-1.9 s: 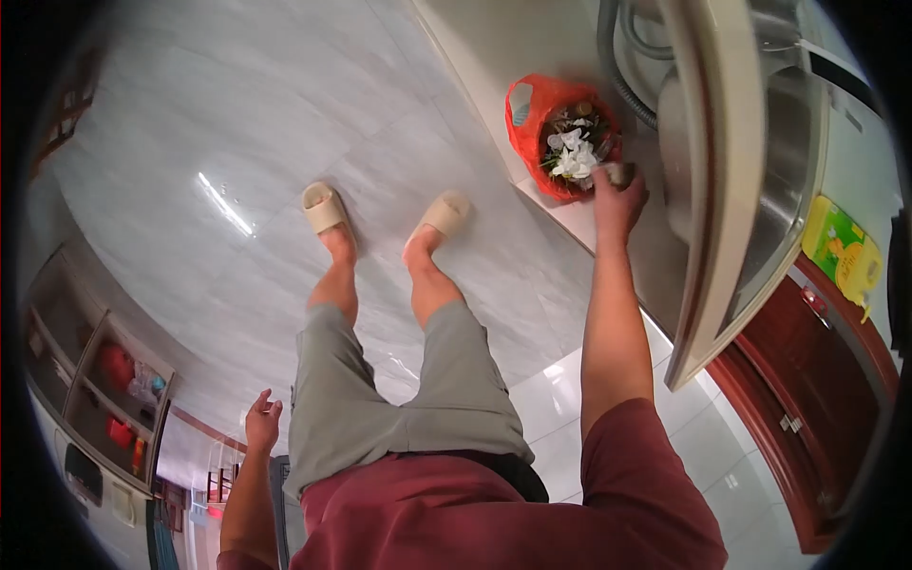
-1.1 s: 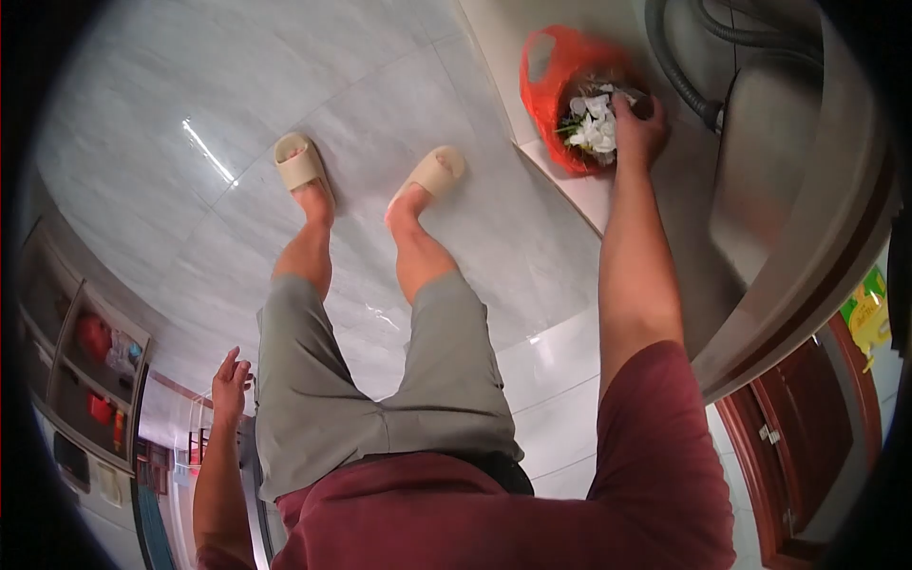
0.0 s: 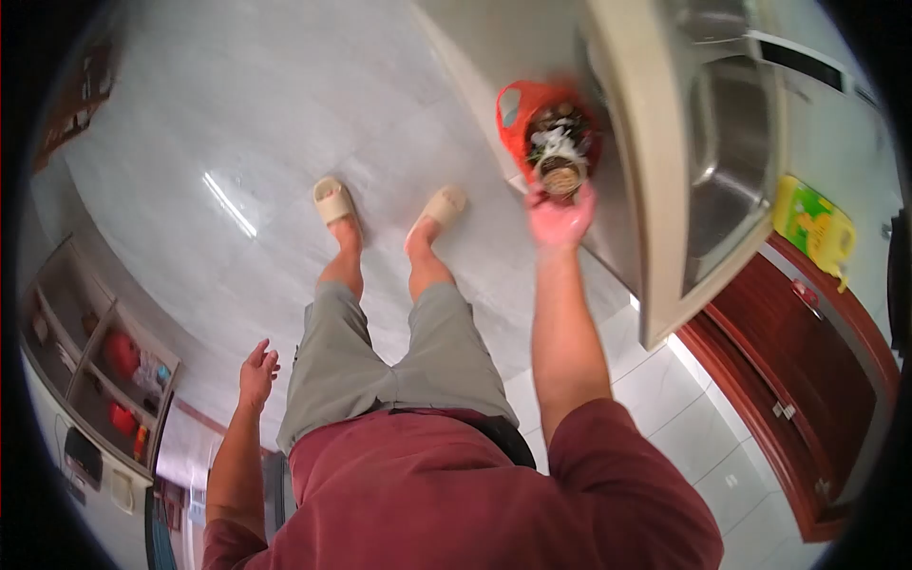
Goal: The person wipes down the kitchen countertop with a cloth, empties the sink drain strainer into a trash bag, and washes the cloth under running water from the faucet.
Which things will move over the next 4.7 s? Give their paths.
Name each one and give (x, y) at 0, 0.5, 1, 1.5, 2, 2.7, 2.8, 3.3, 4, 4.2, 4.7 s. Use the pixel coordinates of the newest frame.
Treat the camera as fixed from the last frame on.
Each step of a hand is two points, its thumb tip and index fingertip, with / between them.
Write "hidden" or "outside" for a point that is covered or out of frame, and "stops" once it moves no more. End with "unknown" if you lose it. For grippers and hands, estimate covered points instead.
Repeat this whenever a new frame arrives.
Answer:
metal sink drain strainer: (561, 178) (691, 308) (859, 331) (882, 293) (885, 269) (878, 268) (877, 274) (870, 281) (865, 292) (862, 289) (859, 269)
left hand: (274, 353)/(267, 340) (202, 227)/(194, 198) unknown
right hand: (583, 183)/(567, 167) (740, 324)/(717, 235) (870, 309)/(861, 282) (879, 324)/(871, 296) (882, 285)/(883, 272) (879, 279)/(877, 267) (878, 280)/(875, 270) (864, 281)/(864, 278) (860, 291)/(862, 273) (860, 292)/(858, 277) (847, 274)/(843, 276)

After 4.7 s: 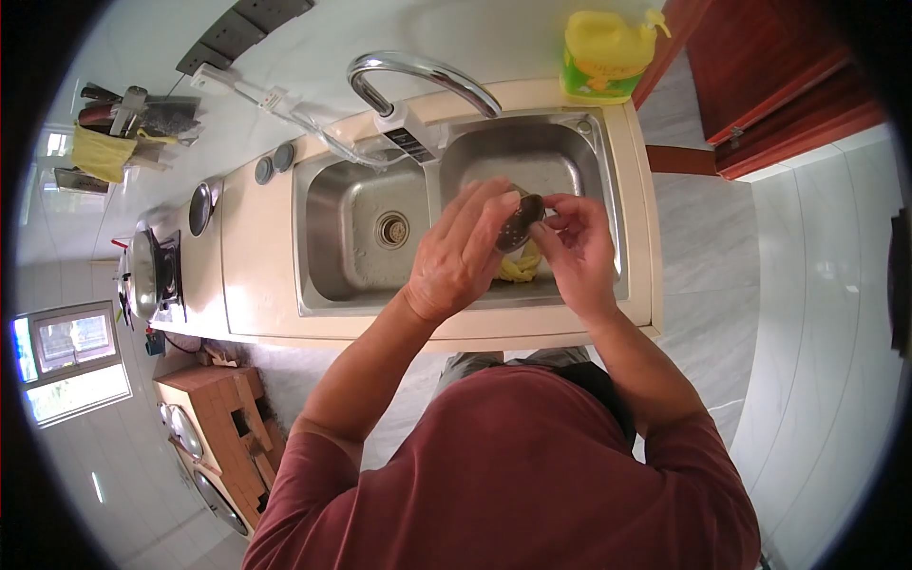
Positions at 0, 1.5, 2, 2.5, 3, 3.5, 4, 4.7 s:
metal sink drain strainer: (520, 221) (525, 224) (522, 231) (506, 222) (500, 220) (491, 229) (543, 202) (519, 220)
left hand: (493, 238)/(509, 196) (503, 253)/(523, 221) (504, 246)/(524, 215) (485, 239)/(499, 194) (479, 237)/(490, 190) (488, 255)/(454, 197) (419, 296)/(394, 273) (402, 297)/(383, 282)
right hand: (533, 233)/(557, 202) (505, 226)/(517, 212) (515, 224)/(515, 214) (535, 222)/(525, 222) (528, 234)/(522, 227) (533, 243)/(530, 253) (559, 208)/(564, 211) (536, 215)/(537, 218)

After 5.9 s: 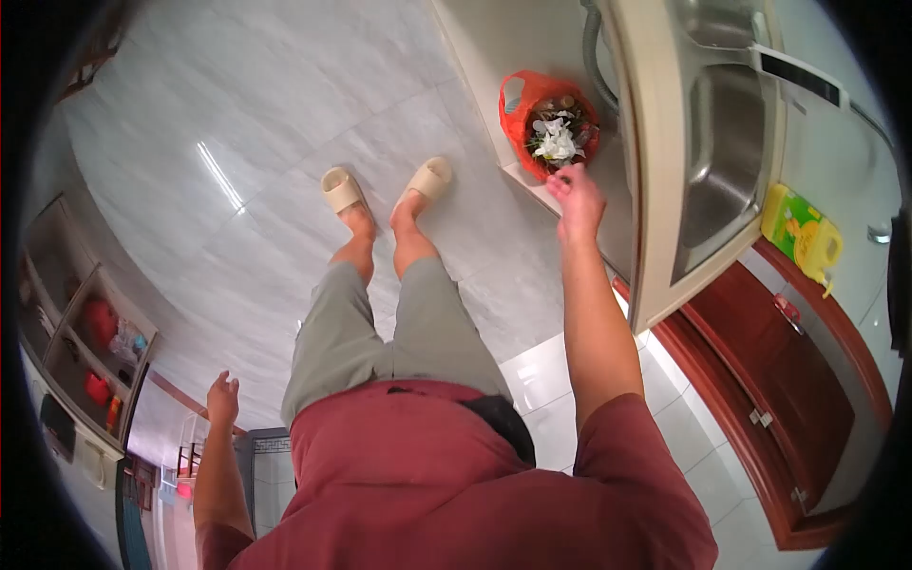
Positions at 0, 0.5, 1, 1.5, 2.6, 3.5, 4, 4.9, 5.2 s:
left hand: (235, 381)/(226, 371) (282, 342)/(274, 335) (277, 333)/(272, 325) (277, 330)/(271, 322) (275, 322)/(268, 309) (441, 107)/(430, 78) (800, 140)/(797, 128) (885, 250)/(882, 213) (893, 247)/(885, 220)
right hand: (574, 165)/(563, 173) (592, 129)/(588, 126) (582, 139)/(584, 121) (581, 139)/(586, 135) (567, 167)/(565, 170) (797, 118)/(802, 111) (758, 183)/(754, 175) (751, 169)/(744, 161) (709, 133)/(696, 132)

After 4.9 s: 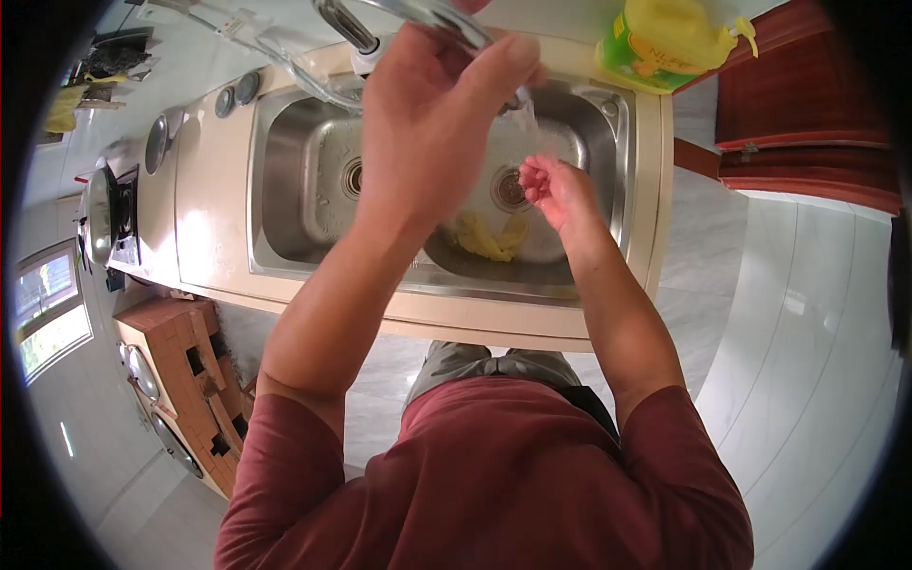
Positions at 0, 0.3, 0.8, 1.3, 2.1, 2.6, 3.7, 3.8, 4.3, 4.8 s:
yellow cleaning cloth: (490, 238) (490, 238) (543, 227) (539, 168) (530, 187) (550, 192) (517, 218) (511, 218) (495, 219) (481, 222)
chrome gooseneck faucet: (435, 17) (390, 46) (380, 26) stops
left hand: (514, 49)/(471, 10) (453, 91)/(458, 41) (550, 174)/(550, 168) (548, 172)/(547, 180) (516, 200)/(504, 186) (548, 175)/(551, 177) (502, 220)/(496, 211) (483, 230)/(482, 220) (458, 249)/(463, 238) (446, 260)/(450, 244)
right hand: (535, 155)/(527, 162) (489, 209)/(492, 210) (553, 216)/(548, 209) (545, 221)/(545, 208) (531, 189)/(539, 184) (566, 233)/(564, 210) (562, 206)/(572, 198) (574, 196)/(578, 190) (551, 183)/(560, 184) (469, 57)/(479, 40)

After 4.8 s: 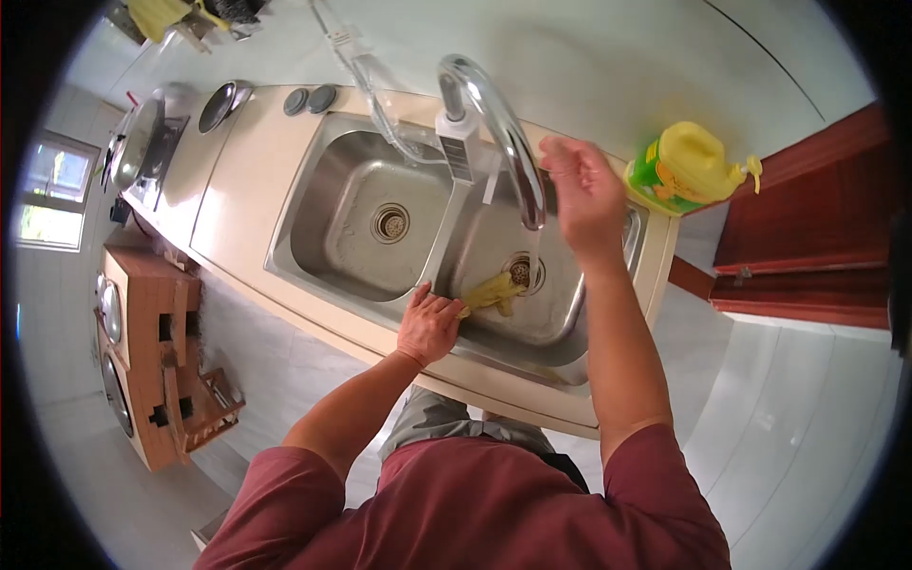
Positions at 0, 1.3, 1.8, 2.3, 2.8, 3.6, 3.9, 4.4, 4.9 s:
yellow cleaning cloth: (490, 294) (506, 300) (507, 299) (503, 301) (501, 301) (495, 297) (490, 300) (502, 242) (499, 200)
left hand: (454, 318)/(462, 305) (459, 319)/(465, 310) (459, 318)/(465, 309) (457, 318)/(464, 307) (455, 319)/(464, 307) (456, 318)/(462, 308) (456, 319)/(464, 307) (502, 213)/(499, 210) (497, 179)/(497, 185)
right hand: (539, 158)/(548, 146) (779, 173)/(759, 194) (759, 161)/(751, 186) (754, 160)/(739, 182) (691, 212)/(683, 233) (611, 236)/(604, 247) (589, 301)/(584, 318) (594, 310)/(588, 328) (608, 316)/(601, 336)

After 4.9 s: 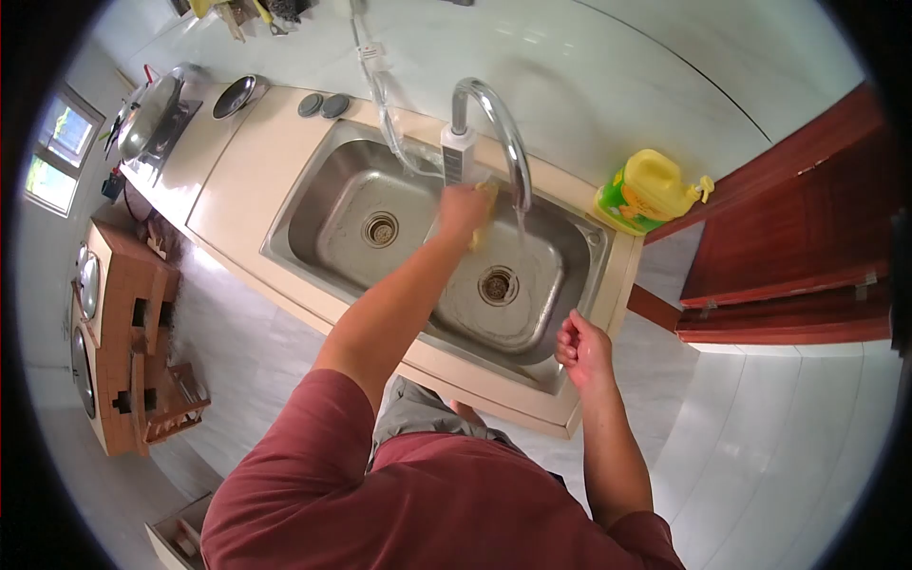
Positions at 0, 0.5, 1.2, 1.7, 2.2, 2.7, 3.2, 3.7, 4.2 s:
yellow cleaning cloth: (486, 208) (505, 255) (514, 315) (538, 295) (524, 286) (513, 282) (504, 298) (512, 272) (519, 284)
left hand: (486, 190)/(485, 196) (506, 237)/(502, 231) (515, 297)/(515, 282) (520, 267)/(514, 263) (458, 290)/(462, 279) (477, 308)/(481, 299) (522, 291)/(522, 282) (526, 278)/(524, 270) (496, 286)/(490, 283)
right hand: (575, 310)/(569, 327) (578, 311)/(570, 325) (565, 295)/(557, 298) (533, 273)/(533, 275) (543, 235)/(546, 242) (526, 206)/(528, 211) (497, 274)/(482, 260) (508, 241)/(487, 256) (543, 276)/(541, 267)

